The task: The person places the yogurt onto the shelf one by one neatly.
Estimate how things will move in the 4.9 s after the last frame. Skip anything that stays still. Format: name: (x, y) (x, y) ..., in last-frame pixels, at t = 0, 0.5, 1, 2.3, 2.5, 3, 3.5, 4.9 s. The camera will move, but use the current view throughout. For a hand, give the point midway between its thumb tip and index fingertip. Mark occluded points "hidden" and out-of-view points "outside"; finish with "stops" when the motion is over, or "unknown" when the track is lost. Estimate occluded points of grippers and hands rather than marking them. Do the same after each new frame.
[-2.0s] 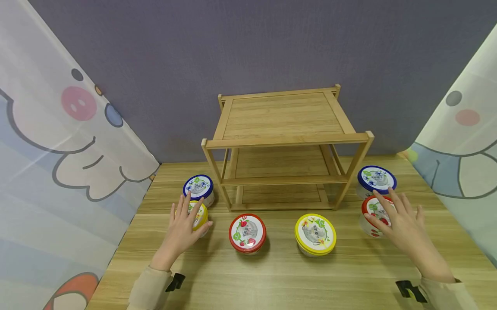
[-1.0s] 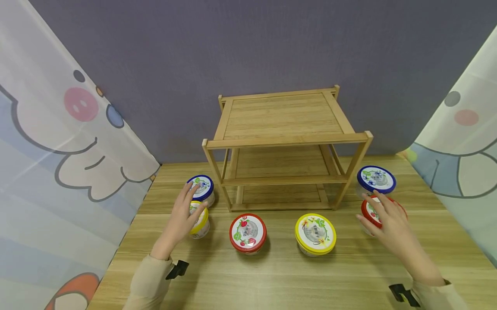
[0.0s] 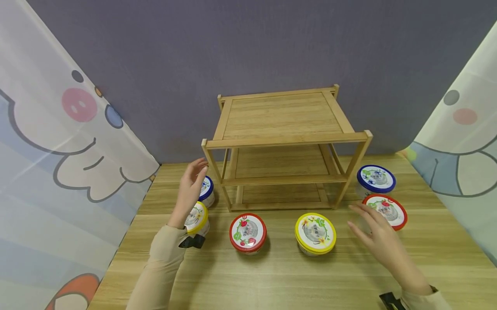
left hand: (201, 164) (208, 160) stops
right hand: (353, 220) (345, 225) (337, 229) (314, 244) (313, 245) (315, 243) (317, 242) (313, 238)

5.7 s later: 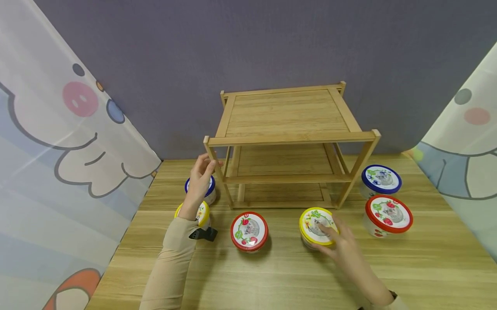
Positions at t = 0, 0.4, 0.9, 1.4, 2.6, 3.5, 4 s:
yogurt tub with yellow lid: (319, 229) (320, 227) (319, 225) (319, 225) (318, 225) (316, 223) (316, 216)
right hand: (317, 241) (323, 240) (324, 238) (320, 233) (321, 230) (318, 228) (317, 219)

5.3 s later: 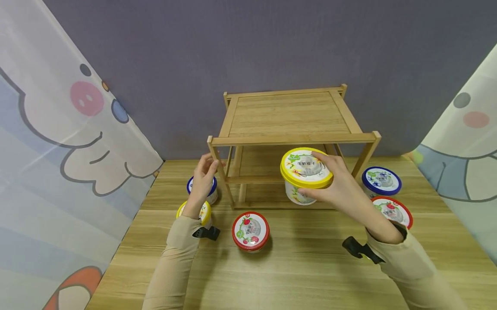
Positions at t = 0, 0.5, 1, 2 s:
yogurt tub with yellow lid: (306, 175) (293, 164) (279, 149) (250, 107)
right hand: (308, 171) (294, 159) (280, 139) (249, 90)

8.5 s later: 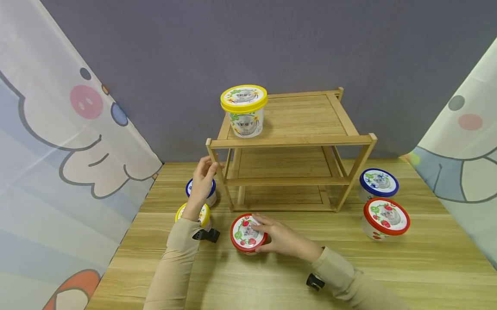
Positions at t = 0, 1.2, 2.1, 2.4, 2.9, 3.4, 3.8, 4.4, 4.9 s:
yogurt tub with red lid: (248, 234) (248, 231) (248, 230) (247, 229) (247, 226) stops
right hand: (252, 244) (248, 239) (245, 238) (244, 237) stops

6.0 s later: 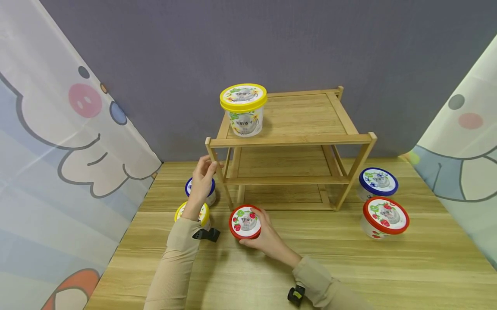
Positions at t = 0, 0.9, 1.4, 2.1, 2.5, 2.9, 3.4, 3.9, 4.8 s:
yogurt tub with red lid: (246, 224) (246, 224) (249, 221) (260, 213) (271, 203) (281, 193) (295, 174) (313, 147) (325, 107)
right hand: (244, 228) (244, 231) (246, 226) (258, 218) (270, 208) (281, 195) (297, 175) (316, 143) (329, 92)

